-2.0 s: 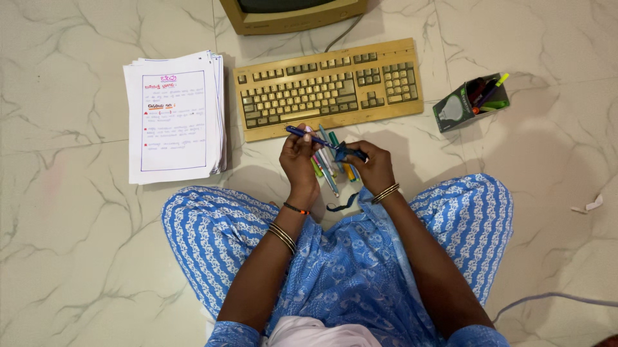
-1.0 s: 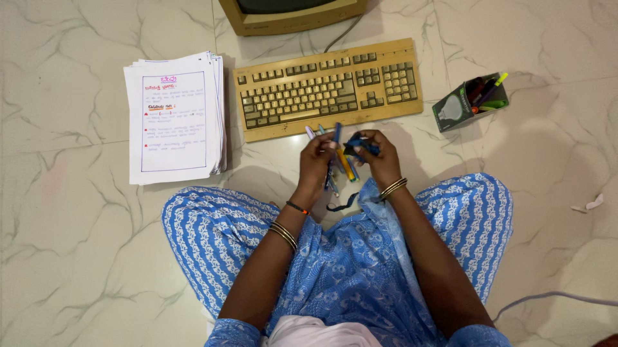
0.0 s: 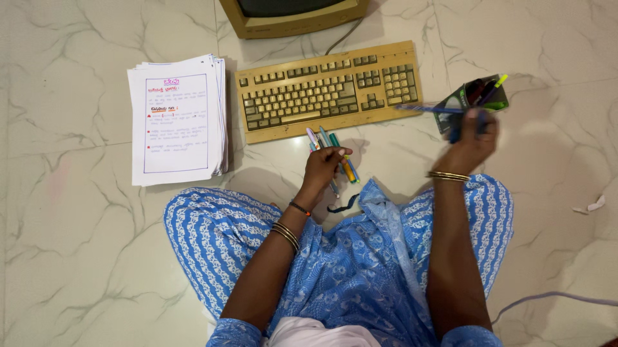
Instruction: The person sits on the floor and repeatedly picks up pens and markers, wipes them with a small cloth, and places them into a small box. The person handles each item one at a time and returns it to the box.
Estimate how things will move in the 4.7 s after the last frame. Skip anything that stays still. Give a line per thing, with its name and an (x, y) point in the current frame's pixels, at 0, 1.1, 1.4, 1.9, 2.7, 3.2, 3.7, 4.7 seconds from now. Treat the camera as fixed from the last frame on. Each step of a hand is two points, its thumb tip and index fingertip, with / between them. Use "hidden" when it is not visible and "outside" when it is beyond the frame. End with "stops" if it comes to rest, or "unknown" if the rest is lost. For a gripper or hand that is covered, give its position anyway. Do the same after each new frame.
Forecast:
dark blue cloth: (465, 125) (517, 119) (501, 120) (514, 105) (458, 112) (425, 115) (343, 149) hidden
dark blue pen: (435, 110) (498, 107) (493, 105) (488, 104) stops
light blue pen: (326, 140) (326, 140) (326, 140) (326, 140) (326, 140) (326, 140) (326, 140) (320, 155)
left hand: (343, 151)/(351, 152) (342, 151)/(350, 153) (342, 151)/(350, 153) (343, 152)/(351, 154) (338, 148)/(347, 150) (307, 137)/(312, 135) (306, 139)/(308, 134) (313, 139)/(313, 136)
right hand: (474, 109)/(477, 112) (517, 106)/(530, 100) (518, 105)/(519, 101) (513, 100)/(516, 96) (487, 116)/(479, 109) (427, 116)/(426, 108) (346, 152)/(343, 142) (334, 156)/(337, 149)

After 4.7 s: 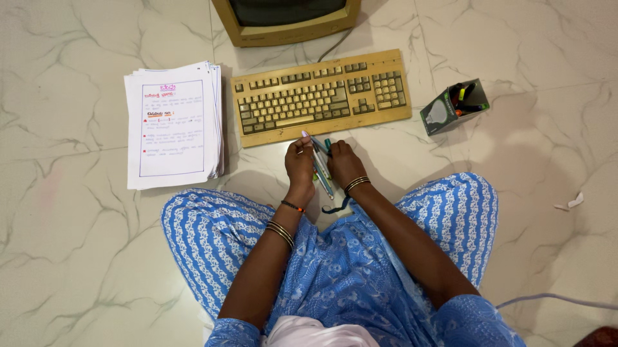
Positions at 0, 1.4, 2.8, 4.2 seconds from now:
dark blue cloth: hidden (345, 155) (336, 169) (340, 168)
light blue pen: (322, 150) (336, 146) (328, 147) (343, 163)
left hand: (310, 142)/(310, 140) (341, 153)/(341, 149) (318, 141)/(321, 140) (337, 152)/(341, 144)
right hand: (330, 160)/(333, 152) (351, 158)/(348, 147) (334, 172)/(337, 165) (343, 162)/(340, 160)

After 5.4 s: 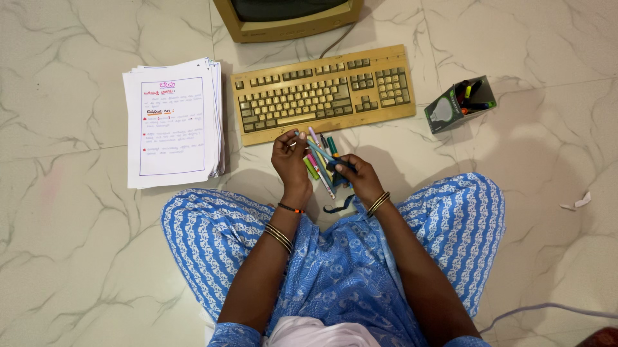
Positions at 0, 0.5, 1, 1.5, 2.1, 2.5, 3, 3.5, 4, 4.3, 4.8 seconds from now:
dark blue cloth: (340, 168) (349, 168) (346, 166) (354, 164) (380, 153) (500, 132) (515, 105) (510, 103) (490, 124) (447, 127) (375, 150)
light blue pen: (323, 152) (321, 157) (333, 155) (343, 157) (365, 143) (490, 115) (501, 98) (499, 96) (491, 97) (477, 87) (477, 87)
left hand: (302, 134)/(297, 133) (316, 135)/(307, 135) (342, 148)/(333, 146) (352, 155)/(344, 155) (357, 157)/(351, 147) (352, 156)/(348, 148) (346, 157)/(343, 150) (347, 156)/(343, 150) (346, 156)/(342, 151) (344, 156)/(341, 151) (335, 151)/(332, 145)
right hand: (337, 167)/(334, 162) (353, 164)/(346, 155) (339, 168)/(340, 156) (345, 162)/(345, 152) (370, 147)/(372, 139) (500, 115)/(508, 114) (510, 103)/(539, 88) (502, 101)/(531, 81) (498, 109)/(515, 85) (464, 114)/(451, 88) (362, 144)/(362, 140)

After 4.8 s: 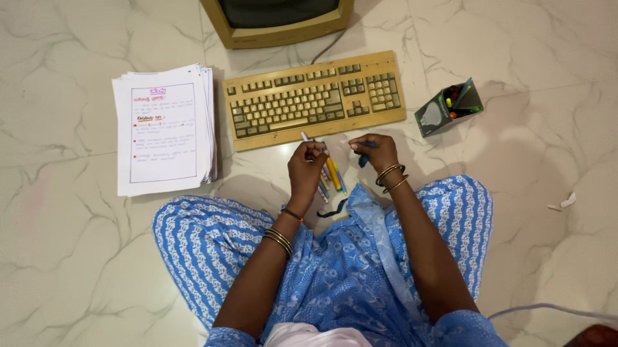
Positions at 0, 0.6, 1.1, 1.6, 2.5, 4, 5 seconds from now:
dark blue cloth: (366, 152) (369, 171) (339, 155) (335, 163) (334, 170) (333, 157) (340, 156)
yellow marker with green cap: (332, 170) (332, 170) (332, 170) (325, 160) (311, 165) (307, 160) (315, 162)
left hand: (327, 154)/(323, 148) (323, 150)/(319, 145) (315, 146)/(312, 142) (315, 147)/(312, 142) (308, 144)/(306, 144) (319, 150)/(315, 143) (319, 145)/(319, 149)
right hand: (353, 147)/(353, 143) (371, 157)/(357, 147) (339, 162)/(340, 154) (334, 175)/(338, 162) (327, 167)/(322, 161) (328, 160)/(327, 151) (348, 153)/(346, 145)

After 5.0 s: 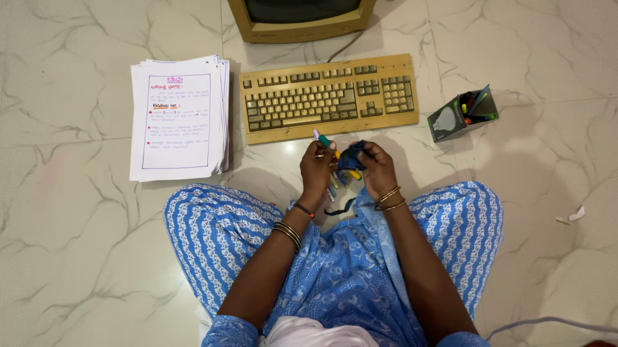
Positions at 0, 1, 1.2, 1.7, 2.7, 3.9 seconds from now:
dark blue cloth: (351, 157) (347, 159) (344, 162) (338, 159) (350, 156) (365, 145)
yellow marker with green cap: (339, 156) (326, 150) (336, 160) (343, 167) (350, 165) (368, 147)
left hand: (333, 145)/(331, 148) (315, 136)/(314, 139) (330, 145)/(329, 141) (334, 145)/(335, 151) (347, 150)/(344, 152) (353, 170)/(353, 167)
right hand: (360, 154)/(359, 146) (346, 162)/(345, 153) (351, 164)/(346, 156) (352, 166)/(344, 160) (347, 162)/(349, 147) (372, 146)/(368, 140)

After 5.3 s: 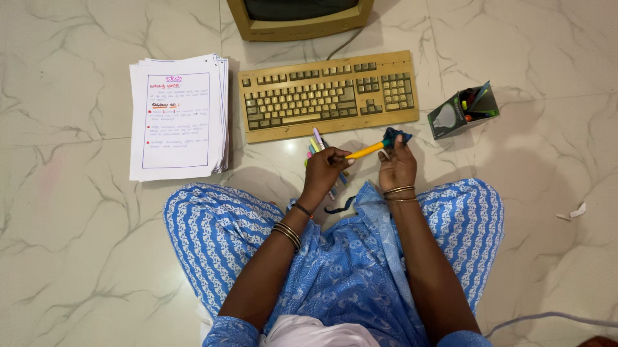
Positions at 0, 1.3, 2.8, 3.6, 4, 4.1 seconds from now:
dark blue cloth: (396, 137) (344, 161) (340, 174) (350, 157) (373, 145) (379, 143)
yellow marker with green cap: (370, 149) (320, 145) (323, 154) (341, 154) (351, 147) (346, 145)
left hand: (352, 161)/(349, 156) (305, 133)/(314, 130) (309, 133)/(314, 125) (348, 151)/(349, 141) (346, 156)/(350, 140) (341, 155)/(343, 142)
right hand: (402, 138)/(396, 137) (338, 167)/(342, 156) (336, 182)/(335, 172) (344, 162)/(341, 152) (373, 143)/(372, 138) (380, 140)/(381, 132)

